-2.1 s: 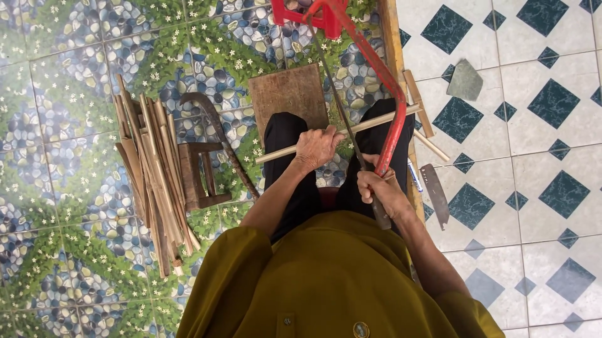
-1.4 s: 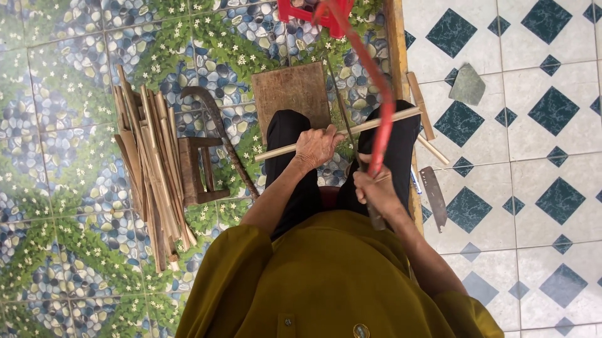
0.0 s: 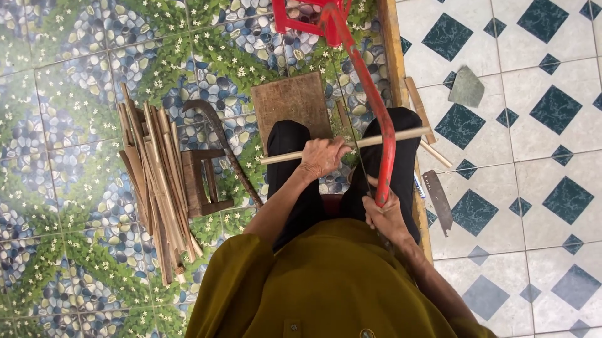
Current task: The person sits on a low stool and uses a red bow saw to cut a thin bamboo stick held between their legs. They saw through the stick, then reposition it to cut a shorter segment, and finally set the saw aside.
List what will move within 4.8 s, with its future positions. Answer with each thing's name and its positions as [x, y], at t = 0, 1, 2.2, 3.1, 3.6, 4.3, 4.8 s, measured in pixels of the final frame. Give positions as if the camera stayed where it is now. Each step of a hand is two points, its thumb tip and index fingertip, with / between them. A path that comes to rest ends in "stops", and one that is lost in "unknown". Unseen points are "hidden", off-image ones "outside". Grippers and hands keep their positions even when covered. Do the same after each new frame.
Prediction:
red bow saw: [369, 89] [376, 111] [371, 116] [367, 117] [368, 118] [312, 91] [296, 97]
thin bamboo stick: [346, 146] [335, 140] [341, 136] [331, 133] [331, 135] [261, 129] [249, 136]
left hand: [349, 148]/[336, 147] [339, 141]/[325, 142] [345, 139]/[332, 139] [339, 134]/[325, 137] [336, 138]/[323, 132] [274, 129]/[272, 120] [263, 134]/[254, 131]
right hand: [364, 200]/[363, 182] [376, 232]/[377, 209] [379, 231]/[379, 208] [377, 238]/[380, 219] [380, 240]/[379, 220] [342, 203]/[335, 184] [331, 192]/[324, 175]

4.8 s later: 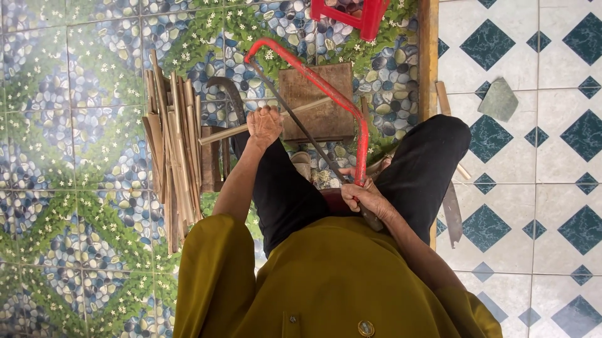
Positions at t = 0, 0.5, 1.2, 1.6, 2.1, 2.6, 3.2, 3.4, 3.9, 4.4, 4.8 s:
red bow saw: [323, 86] [312, 89] [304, 97] [307, 95] [321, 97] [331, 91] [328, 94] [319, 95] [305, 98] [304, 103] [303, 108]
thin bamboo stick: [268, 120] [264, 126] [266, 127] [265, 126] [277, 123] [291, 121] [289, 123] [285, 124] [279, 128] stops
left hand: [283, 120]/[274, 116] [284, 121]/[276, 116] [281, 123]/[277, 122] [279, 122]/[273, 121] [288, 126]/[284, 116] [305, 118]/[295, 117] [303, 118]/[294, 118] [297, 122]/[289, 115] [294, 126]/[287, 120] [293, 127]/[288, 122] [293, 127]/[291, 118]
right hand: [344, 187]/[339, 168] [333, 188]/[333, 175] [330, 191]/[330, 178] [332, 188]/[330, 176] [341, 194]/[340, 180] [345, 191]/[344, 178] [341, 190]/[341, 180] [340, 189]/[338, 175] [333, 183]/[331, 171] [335, 188]/[332, 175] [339, 194]/[335, 180]

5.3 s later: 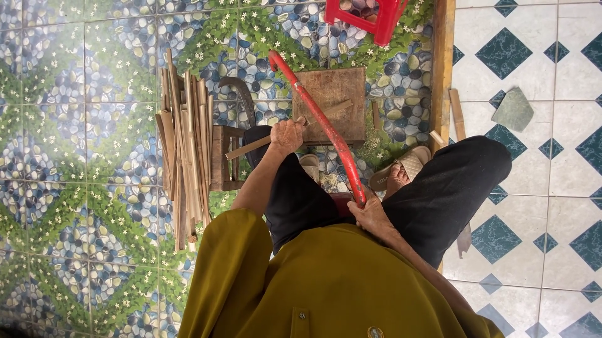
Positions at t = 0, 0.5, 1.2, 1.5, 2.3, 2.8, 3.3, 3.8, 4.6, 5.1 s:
red bow saw: [320, 115] [317, 108] [317, 98] [311, 117] [315, 97] [318, 94] [329, 104] [330, 101] [329, 62] [369, 57]
thin bamboo stick: [290, 130] [290, 129] [291, 129] [291, 130] [290, 127] [292, 128] [293, 127] [294, 125] [306, 124] [331, 108]
left hand: [305, 129]/[303, 120] [303, 132]/[294, 130] [304, 135]/[295, 132] [305, 131]/[295, 130] [302, 133]/[296, 127] [303, 130]/[296, 131] [303, 128]/[297, 130] [303, 131]/[297, 131] [317, 122]/[311, 115] [337, 109]/[329, 105]
right hand: [349, 204]/[347, 188] [347, 197]/[344, 183] [341, 182]/[340, 170] [350, 199]/[352, 187] [339, 183]/[337, 170] [340, 181]/[341, 169] [346, 190]/[345, 177] [345, 188]/[344, 177] [343, 171]/[344, 158] [363, 170]/[363, 157]

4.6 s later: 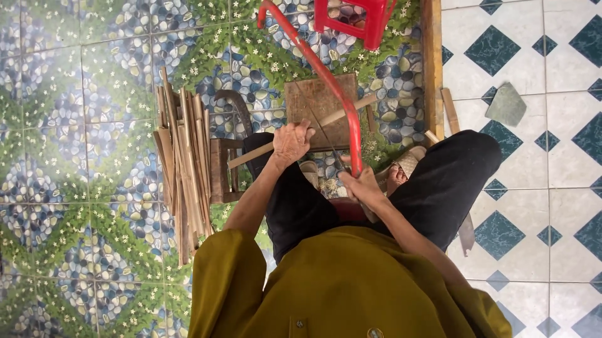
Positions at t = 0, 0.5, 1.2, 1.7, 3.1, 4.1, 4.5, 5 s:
red bow saw: [322, 70] [360, 64] [467, 82] [544, 216] [368, 88] [480, 83] outside [417, 91]
thin bamboo stick: [303, 131] [326, 115] [232, 93] [284, 117] [308, 121] [342, 82] [354, 66] [338, 92]
left hand: [314, 129]/[307, 122] [332, 116]/[324, 112] [241, 108]/[234, 88] [274, 144]/[276, 143] [316, 126]/[312, 120] [339, 95]/[337, 88] [334, 86]/[332, 84] [342, 96]/[341, 87]
right hand: [341, 177]/[342, 164] [361, 175]/[360, 162] [421, 189]/[426, 163] [427, 192]/[443, 167] [364, 195]/[368, 180] [405, 204]/[412, 181] [464, 222]/[489, 203] [389, 202]/[391, 215]

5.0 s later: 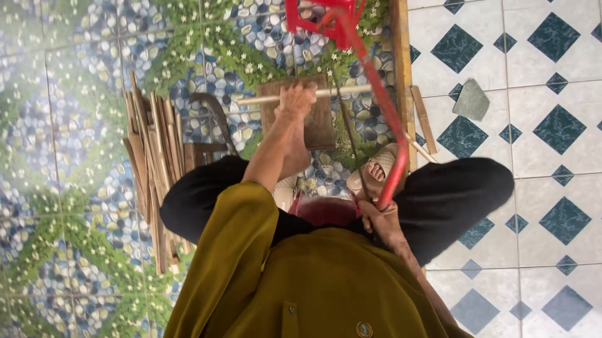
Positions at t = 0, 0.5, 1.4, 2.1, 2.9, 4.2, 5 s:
red bow saw: [379, 91] [362, 83] [364, 89] [362, 90] [361, 97] stops
thin bamboo stick: [309, 94] [308, 104] [324, 114] [323, 116] [328, 111] stops
left hand: [313, 97]/[311, 88] [318, 107]/[318, 101] [322, 111]/[326, 108] [325, 113]/[325, 111] [327, 107]/[330, 109] [312, 98]/[308, 90] [312, 100]/[310, 91]
right hand: [359, 201]/[362, 213] [352, 185]/[353, 186] [351, 182]/[353, 187] [350, 183]/[351, 182] [351, 188]/[351, 186] [346, 184]/[347, 174] [339, 174]/[345, 165]

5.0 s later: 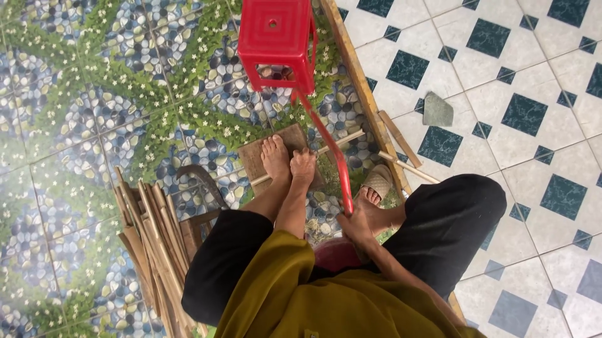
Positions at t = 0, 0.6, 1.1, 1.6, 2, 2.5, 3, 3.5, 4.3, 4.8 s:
red bow saw: [328, 139] [336, 144] [335, 144] [330, 151] [330, 151] [329, 151] [336, 142] [336, 151] [343, 143] [335, 129]
left hand: [289, 150]/[285, 143] [305, 154]/[305, 155] [274, 144]/[269, 137] [274, 144]/[268, 137] [284, 147]/[280, 143] [275, 143]/[270, 138] [305, 150]/[303, 153] [309, 150]/[306, 152] [306, 154]/[304, 152] [306, 156]/[304, 154]
right hand: [334, 217]/[338, 205] [350, 231]/[348, 218] [350, 232]/[348, 221] [348, 232]/[346, 223] [345, 234]/[344, 225] [346, 232]/[345, 221] [349, 227]/[350, 223] [350, 229]/[351, 222] [348, 228]/[348, 223] [346, 218]/[346, 205]

